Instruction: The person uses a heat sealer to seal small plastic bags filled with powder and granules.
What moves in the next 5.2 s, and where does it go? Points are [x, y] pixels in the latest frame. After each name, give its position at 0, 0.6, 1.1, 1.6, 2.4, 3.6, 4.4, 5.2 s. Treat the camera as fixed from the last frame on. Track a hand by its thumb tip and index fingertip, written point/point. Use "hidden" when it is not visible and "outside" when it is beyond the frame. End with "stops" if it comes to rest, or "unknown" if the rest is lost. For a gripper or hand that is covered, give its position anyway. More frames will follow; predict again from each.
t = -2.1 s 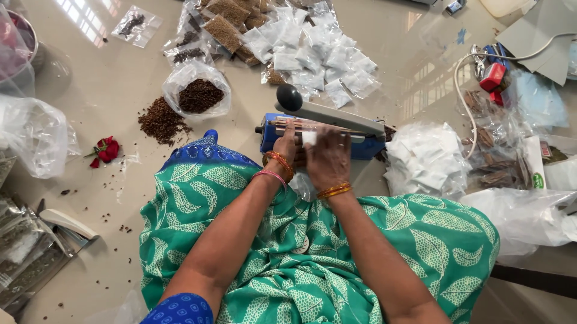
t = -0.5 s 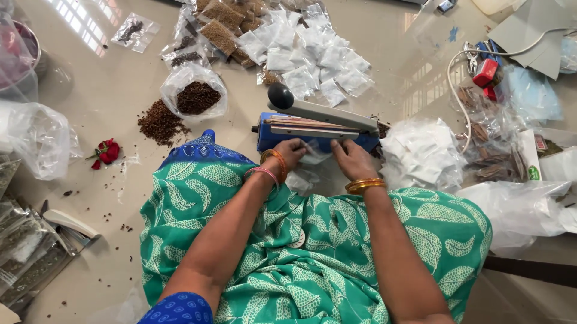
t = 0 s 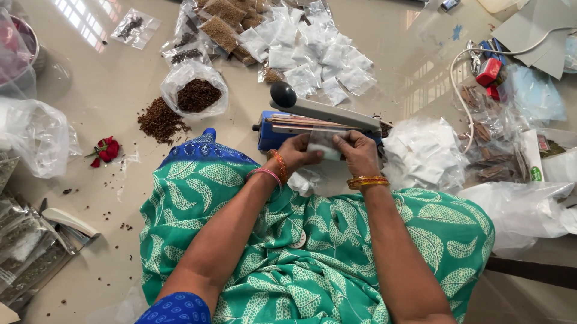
small clear bag of white powder: [325, 147] [322, 144] [314, 143] stops
left hand: [322, 156]/[324, 143] [316, 138]/[320, 133] [305, 128]/[309, 126] [309, 134]/[310, 139] [301, 131]/[299, 136] [303, 132]/[299, 137] [301, 132]/[298, 138] [298, 135]/[301, 138]
right hand: [333, 138]/[334, 142] [332, 136]/[327, 134] [321, 143]/[320, 142] [326, 139]/[326, 136] [322, 136]/[326, 139] [319, 137]/[321, 141] [320, 137]/[325, 140] [326, 139]/[328, 140]

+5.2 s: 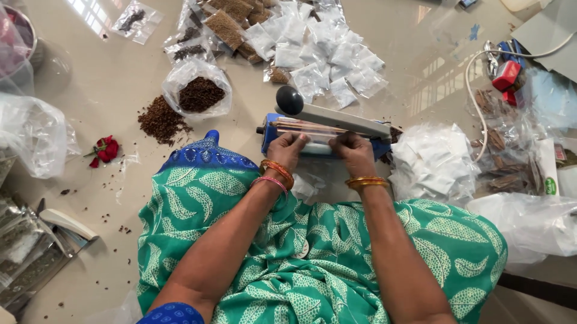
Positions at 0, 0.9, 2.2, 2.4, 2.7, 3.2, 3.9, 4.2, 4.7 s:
small clear bag of white powder: [317, 144] [318, 147] [329, 141] [324, 139] [315, 137] [325, 131] [344, 120] hidden hidden
left hand: [304, 136]/[307, 139] [311, 142]/[313, 149] [285, 140]/[292, 133] [292, 131]/[301, 125] [301, 124]/[310, 134] [289, 121]/[304, 139] [303, 153]/[295, 150] [299, 182]/[288, 157] [303, 160]/[306, 153]
right hand: [333, 141]/[334, 142] [332, 138]/[333, 144] [238, 93]/[260, 80] [257, 112]/[273, 81] [322, 139]/[329, 119] [297, 152]/[302, 126] [364, 115]/[366, 122] [338, 148]/[338, 150] [309, 192]/[319, 165]

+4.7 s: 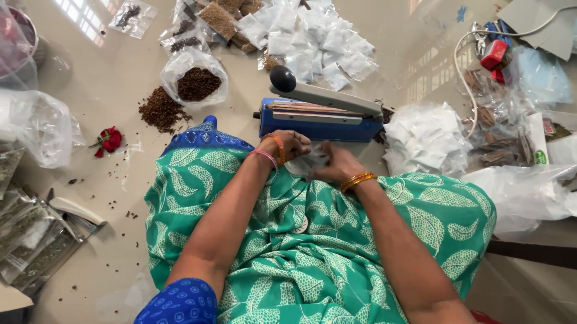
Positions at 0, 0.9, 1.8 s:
small clear bag of white powder: [311, 158] [323, 132] [315, 136]
left hand: [303, 148]/[307, 140] [317, 134]/[316, 131] [304, 119]/[303, 126]
right hand: [311, 177]/[320, 151] [329, 139]/[333, 130] [327, 129]/[329, 131]

